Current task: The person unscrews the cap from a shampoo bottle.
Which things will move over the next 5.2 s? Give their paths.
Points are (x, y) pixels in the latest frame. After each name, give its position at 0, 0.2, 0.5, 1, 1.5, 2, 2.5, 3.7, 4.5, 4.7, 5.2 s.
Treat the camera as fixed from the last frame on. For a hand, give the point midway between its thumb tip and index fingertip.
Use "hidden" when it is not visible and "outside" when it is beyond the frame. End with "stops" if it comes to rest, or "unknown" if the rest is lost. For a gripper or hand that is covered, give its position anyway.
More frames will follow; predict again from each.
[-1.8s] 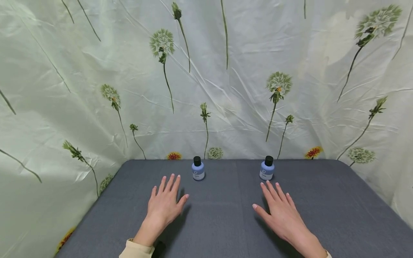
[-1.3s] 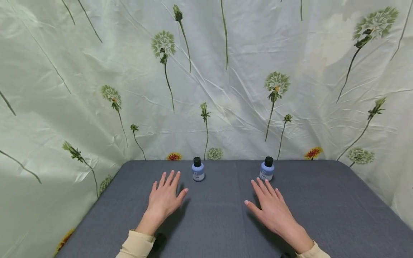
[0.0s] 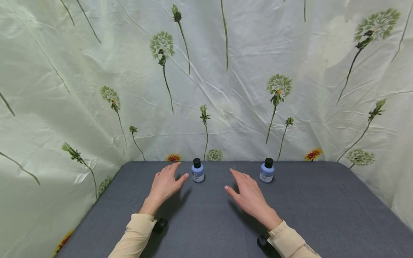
left hand: (182, 170) (183, 169) (184, 168) (185, 165) (190, 160) (193, 161) (193, 161) (195, 163) (197, 163) (198, 164) (202, 163)
right hand: (226, 180) (224, 178) (221, 177) (214, 176) (207, 173) (202, 170) (199, 171) (194, 171) (197, 172) (198, 172) (202, 172)

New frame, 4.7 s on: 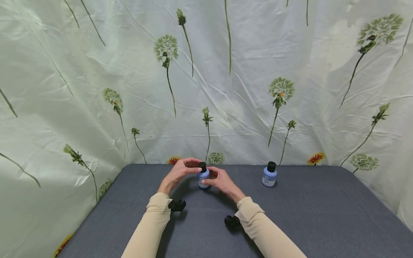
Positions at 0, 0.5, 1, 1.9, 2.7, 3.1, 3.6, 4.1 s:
small blue shampoo bottle: (204, 179) (207, 179) (213, 180) (224, 185) (231, 191) (233, 194) (235, 197) (237, 201)
black bottle cap: (203, 167) (206, 166) (212, 167) (224, 172) (232, 178) (233, 180) (235, 182) (238, 187)
left hand: (200, 167) (204, 166) (209, 167) (222, 172) (230, 179) (232, 181) (233, 183) (236, 188)
right hand: (200, 175) (204, 175) (209, 176) (221, 181) (229, 187) (230, 188) (232, 191) (234, 195)

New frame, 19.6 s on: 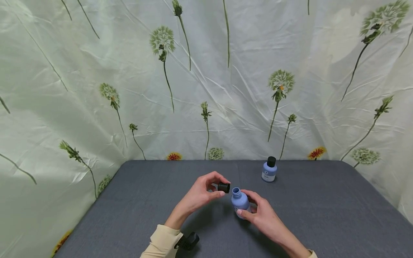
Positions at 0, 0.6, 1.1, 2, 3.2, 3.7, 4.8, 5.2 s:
small blue shampoo bottle: (241, 202) (241, 201) (241, 200) (239, 196) (227, 184) (222, 178) (209, 172) (205, 172)
black bottle cap: (223, 188) (221, 187) (219, 189) (215, 187) (196, 181) (192, 177) (186, 173) (184, 174)
left hand: (226, 189) (224, 188) (220, 192) (217, 190) (196, 183) (192, 179) (187, 175) (184, 177)
right hand: (236, 202) (237, 200) (238, 199) (236, 195) (226, 182) (220, 176) (206, 170) (203, 171)

